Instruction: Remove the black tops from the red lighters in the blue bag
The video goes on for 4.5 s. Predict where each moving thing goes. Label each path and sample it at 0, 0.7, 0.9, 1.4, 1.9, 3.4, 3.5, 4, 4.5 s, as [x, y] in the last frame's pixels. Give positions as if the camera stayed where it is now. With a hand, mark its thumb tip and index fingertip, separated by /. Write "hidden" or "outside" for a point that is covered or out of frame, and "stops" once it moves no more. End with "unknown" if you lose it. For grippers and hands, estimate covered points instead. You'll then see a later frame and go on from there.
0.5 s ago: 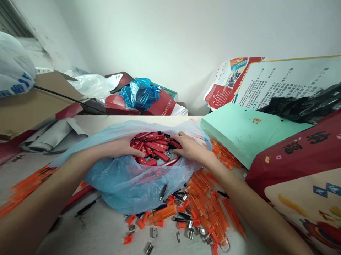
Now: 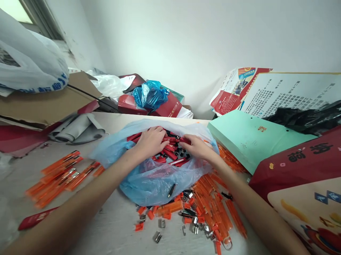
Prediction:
red lighter with black top: hidden [160, 133] [166, 140] [168, 144] [169, 146] [141, 142] [132, 159] [115, 190] [130, 180]
left hand: [168, 142]/[167, 140] [173, 143]/[171, 140] [177, 146]/[178, 144] [176, 148]/[179, 148] [177, 150]/[180, 149] [150, 148]/[143, 156] [141, 165]/[133, 173] [124, 196]/[113, 202] [132, 182]/[130, 194]
right hand: [179, 143]/[180, 146] [178, 150]/[179, 150] [178, 150]/[178, 150] [178, 151]/[178, 150] [178, 151]/[178, 150] [178, 152]/[180, 152] stops

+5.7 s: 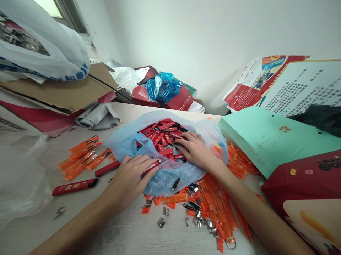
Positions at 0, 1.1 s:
red lighter with black top: [150, 169] [133, 156]
left hand: [158, 167]/[159, 168] [135, 159]/[135, 145]
right hand: [178, 147]/[175, 142] [171, 160]/[167, 150]

